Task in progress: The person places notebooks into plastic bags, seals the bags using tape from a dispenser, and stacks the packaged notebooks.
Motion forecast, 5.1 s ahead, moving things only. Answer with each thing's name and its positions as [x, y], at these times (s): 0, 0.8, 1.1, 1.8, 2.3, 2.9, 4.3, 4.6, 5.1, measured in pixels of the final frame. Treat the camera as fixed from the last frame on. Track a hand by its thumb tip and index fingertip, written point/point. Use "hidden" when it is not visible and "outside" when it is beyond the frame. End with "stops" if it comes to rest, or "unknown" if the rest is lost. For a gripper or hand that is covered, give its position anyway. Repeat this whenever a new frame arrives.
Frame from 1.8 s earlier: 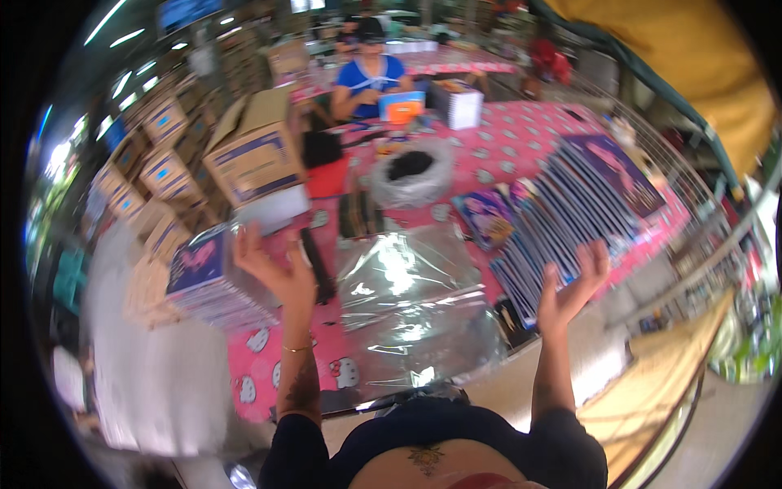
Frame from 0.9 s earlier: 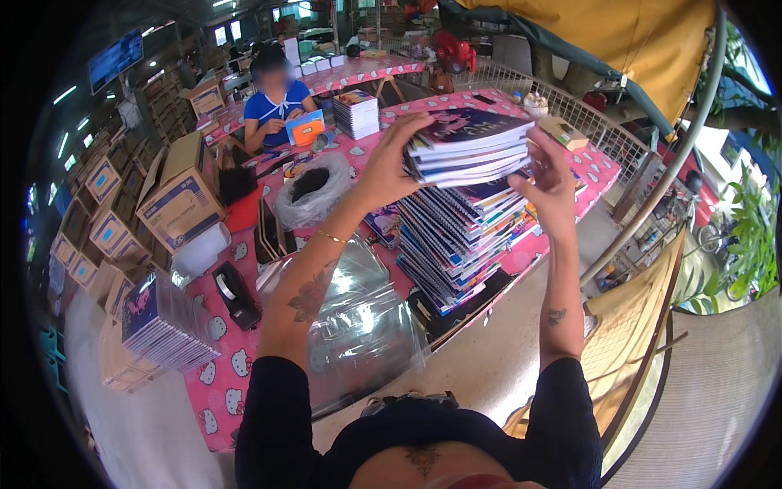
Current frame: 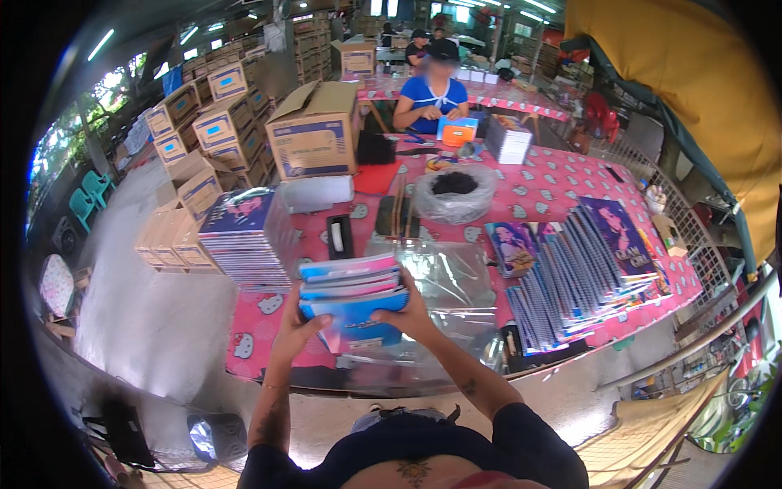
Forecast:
bundle of spiral notebooks: [353, 300] [292, 319] [300, 317] [409, 303] [427, 308] stops
clear plastic wrapping sheet: [434, 297] [434, 297] [434, 297] [434, 297] [424, 325] [424, 321] [426, 313] [428, 305] [430, 300]
left hand: [329, 318]/[314, 281] [268, 313]/[240, 276] [296, 329]/[277, 289] [389, 298]/[382, 304] [391, 322]/[376, 318] [370, 336]/[368, 326] [386, 300]/[383, 307] [362, 297]/[362, 300] [419, 261]/[416, 253]
right hand: [370, 318]/[392, 265] [302, 333]/[309, 289] [302, 335]/[307, 291] [442, 314]/[440, 314] [459, 341]/[464, 338] [471, 356]/[470, 340] [471, 318]/[469, 319] [495, 318]/[503, 312] [412, 350]/[415, 324]

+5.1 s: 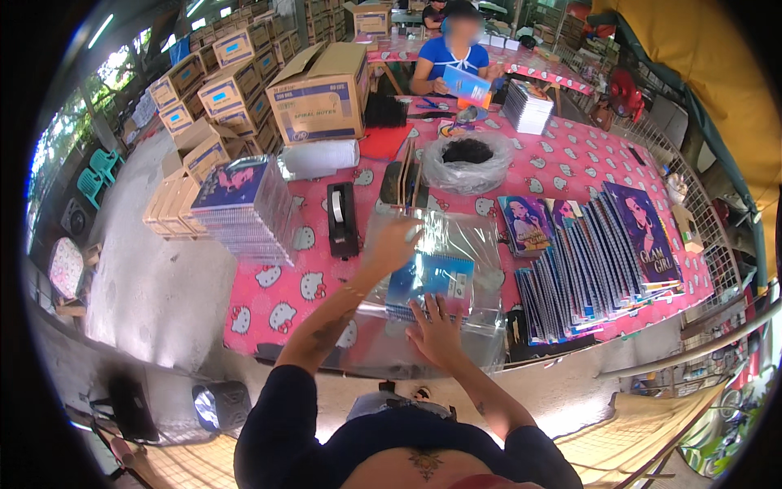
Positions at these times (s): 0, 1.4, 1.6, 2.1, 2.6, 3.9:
left hand: [422, 235]/[420, 226] [435, 290]/[438, 281] [430, 288]/[432, 283] [432, 294]/[436, 281] [433, 296]/[436, 282] [334, 244]/[328, 237]
right hand: [411, 331]/[416, 303] [413, 325]/[421, 301] [435, 303]/[437, 287] [493, 273]/[502, 263] [404, 267]/[401, 247] [438, 331]/[450, 299]

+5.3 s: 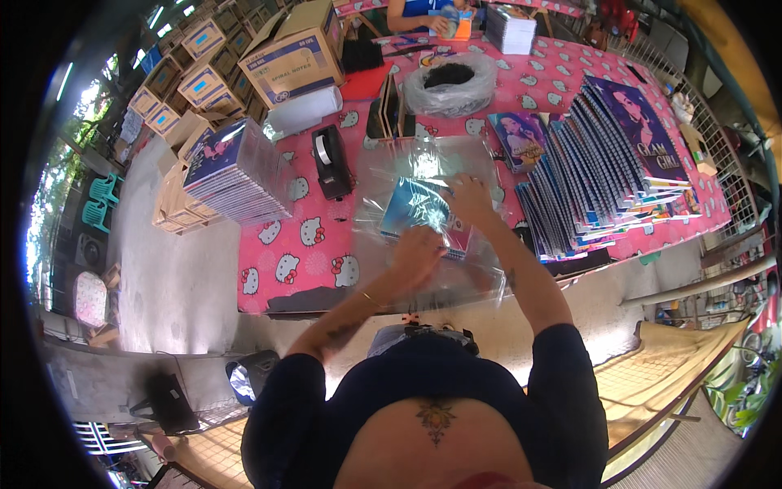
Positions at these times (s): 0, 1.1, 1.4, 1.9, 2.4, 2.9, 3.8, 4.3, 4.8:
bundle of spiral notebooks: [426, 219] [423, 206] [414, 210] [413, 213] [407, 212] [420, 205] [421, 209] [416, 205] [417, 204]
clear plastic wrapping sheet: [426, 219] [423, 201] [412, 200] [409, 206] [402, 206] [417, 196] [419, 199] [416, 195] [414, 193]
left hand: [442, 247]/[435, 234] [397, 212]/[380, 168] [357, 153]/[364, 135] [333, 173]/[336, 174] [363, 168]/[368, 151] [411, 163]/[413, 157] [397, 167]/[400, 162] [440, 176]/[437, 135] [413, 190]/[413, 177]
right hand: [437, 200]/[453, 192] [446, 213]/[457, 167] [460, 178]/[454, 168] [369, 191]/[382, 164] [368, 197]/[379, 168] [425, 141]/[438, 135] [438, 216]/[438, 188] [436, 210]/[426, 192] [422, 154]/[404, 135]

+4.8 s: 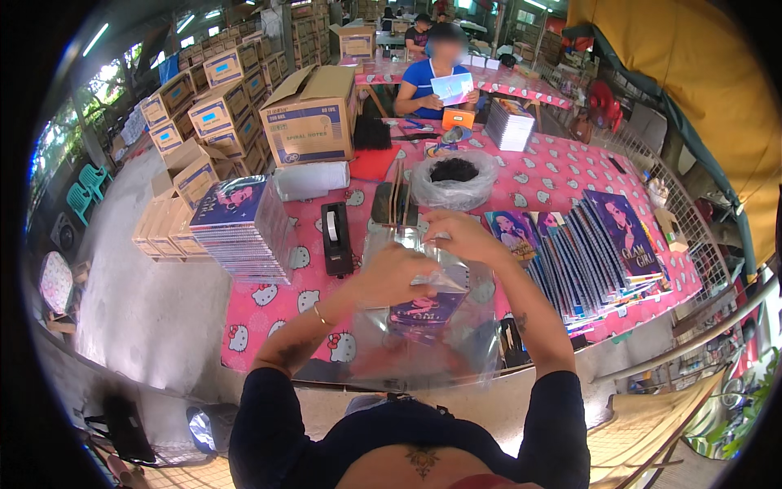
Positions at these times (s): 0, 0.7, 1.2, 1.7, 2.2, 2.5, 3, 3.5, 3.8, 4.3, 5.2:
bundle of spiral notebooks: [428, 295] [431, 290] [428, 292] [420, 305] [425, 301] [432, 295] [431, 293] [432, 297] [431, 294] [432, 291] [443, 301]
clear plastic wrapping sheet: [428, 285] [432, 278] [430, 282] [419, 298] [426, 292] [432, 284] [432, 285] [432, 290] [431, 287] [433, 285] [446, 295]
left hand: [432, 284]/[433, 272] [430, 261]/[437, 251] [421, 273]/[433, 253] [436, 302]/[447, 279] [421, 283]/[427, 270] [430, 273]/[427, 249] [389, 231]/[384, 227] [334, 262]/[340, 266] [384, 245]/[381, 242] [434, 264]/[439, 267] [401, 310]/[389, 279]
right hand: [436, 249]/[422, 229] [449, 260]/[451, 240] [442, 300]/[446, 263] [453, 295]/[445, 275] [446, 291]/[446, 276] [450, 274]/[452, 249] [448, 263]/[447, 252] [452, 267]/[451, 254] [450, 270]/[450, 254] [450, 272]/[456, 249] [460, 318]/[471, 293]

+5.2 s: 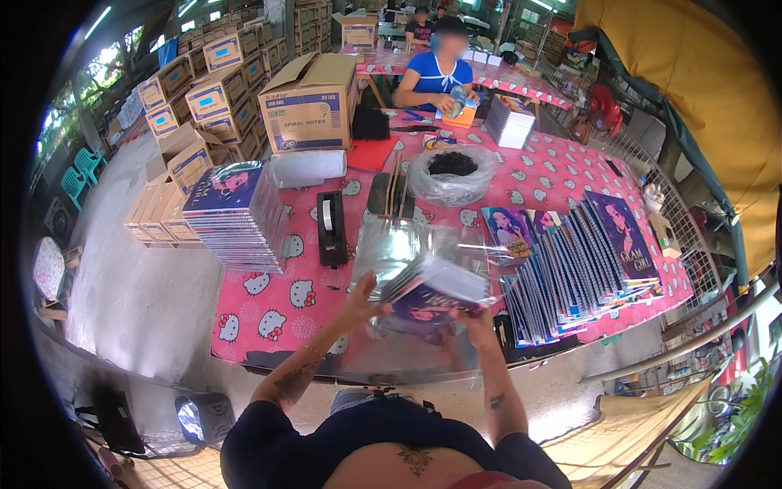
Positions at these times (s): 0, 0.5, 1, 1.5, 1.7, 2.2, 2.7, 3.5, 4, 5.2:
bundle of spiral notebooks: [435, 296] [425, 303] [425, 302] [426, 302] [429, 300] [422, 300] [429, 302] [424, 303] [423, 311] [426, 302]
clear plastic wrapping sheet: [439, 290] [426, 292] [428, 295] [429, 295] [435, 291] [426, 293] [432, 292] [425, 294] [424, 304] [426, 294]
left hand: [392, 304]/[380, 272] [334, 233]/[329, 231] [323, 257]/[322, 254] [392, 258]/[402, 250] [393, 255]/[402, 251] [439, 274]/[450, 256] [434, 295]/[436, 280] [413, 275]/[419, 266] [409, 305]/[424, 284] [331, 234]/[324, 237]
right hand: [452, 312]/[462, 287] [460, 279]/[462, 257] [396, 286]/[402, 261] [402, 292]/[414, 257] [458, 305]/[484, 267] [437, 315]/[428, 291] [448, 269]/[453, 250] [427, 273]/[426, 255] [441, 316]/[432, 291] [443, 278]/[442, 264]

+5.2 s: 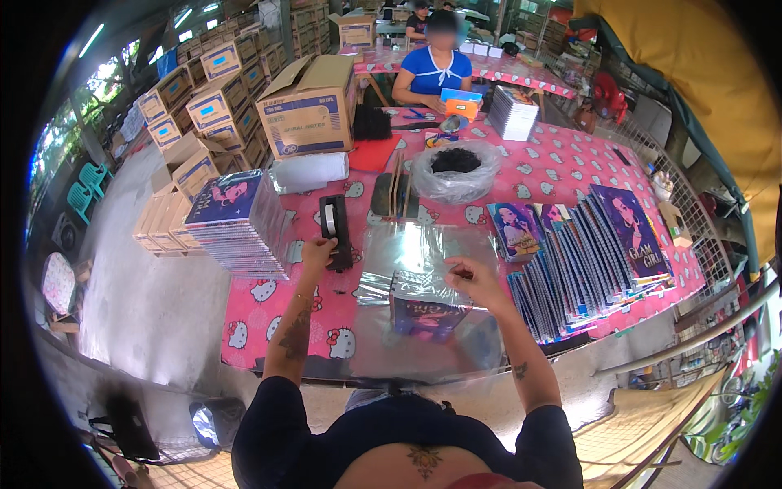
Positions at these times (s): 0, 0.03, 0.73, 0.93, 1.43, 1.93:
bundle of spiral notebooks: [429, 303] [428, 303] [429, 303] [428, 302] [417, 291] [211, 177]
clear plastic wrapping sheet: [429, 296] [428, 296] [429, 297] [428, 296] [416, 288] [213, 176]
left hand: [331, 238]/[325, 241] [333, 238]/[329, 243] [420, 263]/[415, 254] [426, 279]/[426, 273] [396, 305]/[386, 277] [200, 180]/[179, 198]
right hand: [445, 278]/[444, 264] [446, 279]/[445, 264] [448, 279]/[446, 263] [444, 280]/[444, 262] [439, 286]/[444, 266] [308, 372]/[293, 366]

